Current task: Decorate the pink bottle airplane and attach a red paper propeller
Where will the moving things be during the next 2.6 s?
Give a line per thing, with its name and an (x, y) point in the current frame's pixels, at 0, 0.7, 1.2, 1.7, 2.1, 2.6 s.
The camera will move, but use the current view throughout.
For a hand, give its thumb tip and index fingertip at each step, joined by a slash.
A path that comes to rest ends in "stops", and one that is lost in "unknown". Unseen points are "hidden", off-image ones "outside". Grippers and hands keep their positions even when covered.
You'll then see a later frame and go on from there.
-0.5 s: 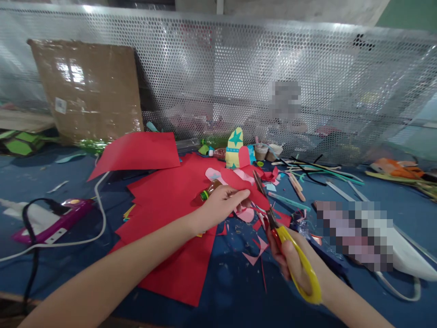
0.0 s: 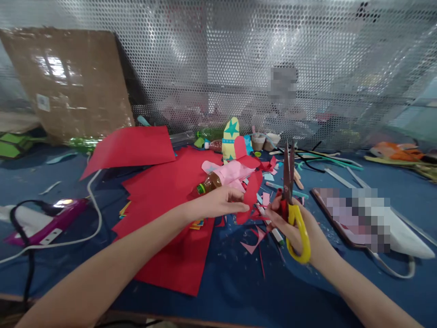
yellow and red scissors: (290, 208) (299, 202) (300, 192) (279, 179) (287, 180) (287, 180)
red paper propeller: (250, 196) (257, 195) (228, 154) (228, 169) (237, 171) (257, 225)
blue hot glue gun: (279, 202) (279, 202) (279, 202) (279, 202) (279, 202) (342, 243)
left hand: (252, 210)/(235, 213) (256, 202)/(250, 212) (221, 163)/(223, 166) (221, 169)/(220, 167) (233, 181)/(231, 178) (255, 228)/(255, 218)
right hand: (266, 208)/(276, 208) (270, 199)/(283, 201) (297, 180)/(302, 186) (276, 173)/(277, 167) (302, 223)/(306, 210) (334, 249)/(329, 255)

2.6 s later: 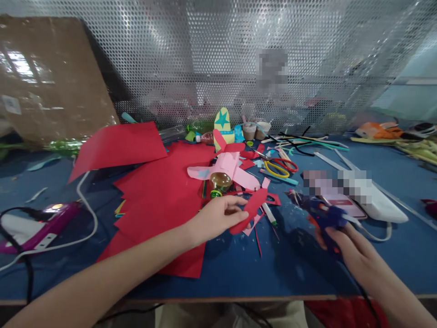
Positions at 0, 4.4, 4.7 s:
red paper propeller: (251, 210) (249, 245) (250, 245)
blue hot glue gun: (324, 215) hidden (275, 248)
left hand: (248, 213)/(248, 204) (237, 283)/(253, 258) (237, 282)/(252, 257)

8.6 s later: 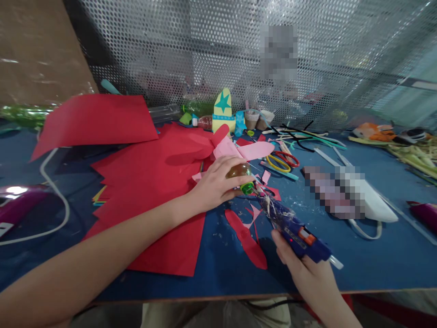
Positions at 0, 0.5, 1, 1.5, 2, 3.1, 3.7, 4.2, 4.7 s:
right hand: (274, 233)/(274, 241) (274, 237)/(271, 236) (273, 236)/(270, 233) (272, 237)/(266, 232) unknown

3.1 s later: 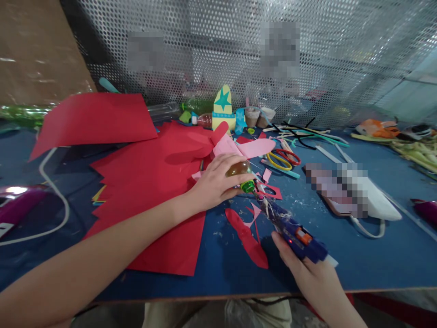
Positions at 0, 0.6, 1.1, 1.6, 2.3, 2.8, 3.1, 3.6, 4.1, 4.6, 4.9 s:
red paper propeller: (247, 238) (247, 238) (247, 238) (247, 238) (247, 238) (247, 238) (247, 238) (247, 238) (252, 231) (276, 229) (268, 224)
blue hot glue gun: (295, 232) (296, 232) (295, 232) (298, 232) (298, 232) (309, 211) (302, 205) (298, 216) stops
left hand: (242, 188)/(252, 178) (242, 188)/(252, 178) (241, 188)/(252, 177) (242, 188)/(252, 178) (242, 188)/(252, 178) (241, 190)/(252, 181) (238, 193)/(252, 186) (236, 195)/(249, 185) (236, 195)/(249, 185) (238, 191)/(249, 178) (238, 191)/(249, 177)
right hand: (281, 231)/(275, 237) (284, 231)/(278, 238) (280, 232)/(276, 239) (281, 231)/(275, 235) (281, 230)/(275, 232) (302, 225)/(301, 216) (296, 213)/(301, 205) (255, 261)/(255, 246) (269, 250)/(254, 244) (286, 239)/(282, 242) (276, 227)/(273, 231)

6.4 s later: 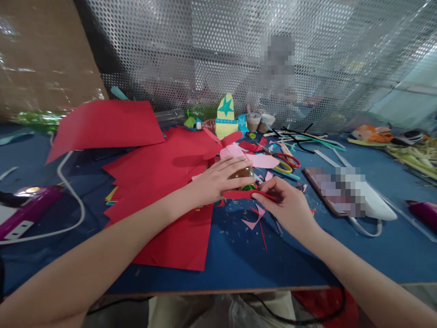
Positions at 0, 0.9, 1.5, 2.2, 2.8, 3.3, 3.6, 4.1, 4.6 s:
red paper propeller: (249, 194) (243, 203) (241, 202) (240, 203) (250, 201) (240, 200) (219, 196) (212, 196) (197, 172)
pink bottle airplane: (234, 157) (237, 166) (236, 163) (234, 162) (236, 161) (235, 159) (233, 156) (230, 158) (230, 165)
blue hot glue gun: (299, 215) (299, 215) (299, 215) (299, 215) (299, 215) (302, 210) (297, 196) (301, 205) (301, 205)
left hand: (227, 184)/(254, 182) (225, 174)/(241, 164) (225, 166)/(236, 161) (231, 169)/(237, 165) (254, 208)/(249, 184) (228, 195)/(239, 195) (219, 182)/(216, 183) (222, 180)/(215, 162) (204, 178)/(209, 166)
right hand: (254, 194)/(264, 196) (269, 170)/(274, 177) (272, 170)/(272, 176) (283, 163)/(282, 168) (298, 223)/(299, 204) (307, 216)/(305, 202) (302, 207)/(300, 198) (287, 172)/(283, 175) (262, 191)/(270, 197)

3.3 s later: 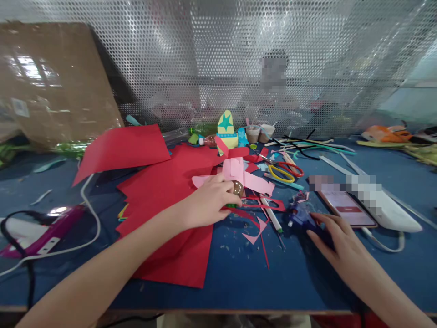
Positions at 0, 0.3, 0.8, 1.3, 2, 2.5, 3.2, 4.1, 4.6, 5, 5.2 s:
red paper propeller: (240, 213) (219, 210) (214, 210) (198, 187) hidden hidden hidden (185, 197) (193, 194) stops
pink bottle airplane: (234, 172) (230, 170) (229, 171) (229, 178) (233, 181) (232, 183) (236, 183) (236, 182) (232, 179) stops
blue hot glue gun: (306, 222) (300, 207) (305, 217) stops
white marker with green end: (272, 216) (272, 216) (272, 216) (272, 217) (296, 171) (305, 182) (299, 196) (270, 203) (262, 208) (258, 212) (256, 215)
left hand: (229, 208)/(240, 208) (218, 196)/(216, 197) (222, 193)/(216, 175) (205, 193)/(210, 180) (206, 194)/(215, 178) (197, 189)/(215, 176) (237, 196)/(239, 179) (230, 191)/(229, 179) (240, 255)/(244, 222) (239, 254)/(238, 223) (236, 231)/(235, 221)
right hand: (312, 229)/(310, 213) (307, 219)/(305, 208) (288, 181)/(286, 185) (264, 203)/(272, 208) (298, 161)/(298, 150) (301, 172)/(290, 176) (280, 184)/(284, 199) (263, 196)/(261, 206) (254, 206)/(253, 209) (251, 212)/(248, 212) (248, 216)/(242, 218)

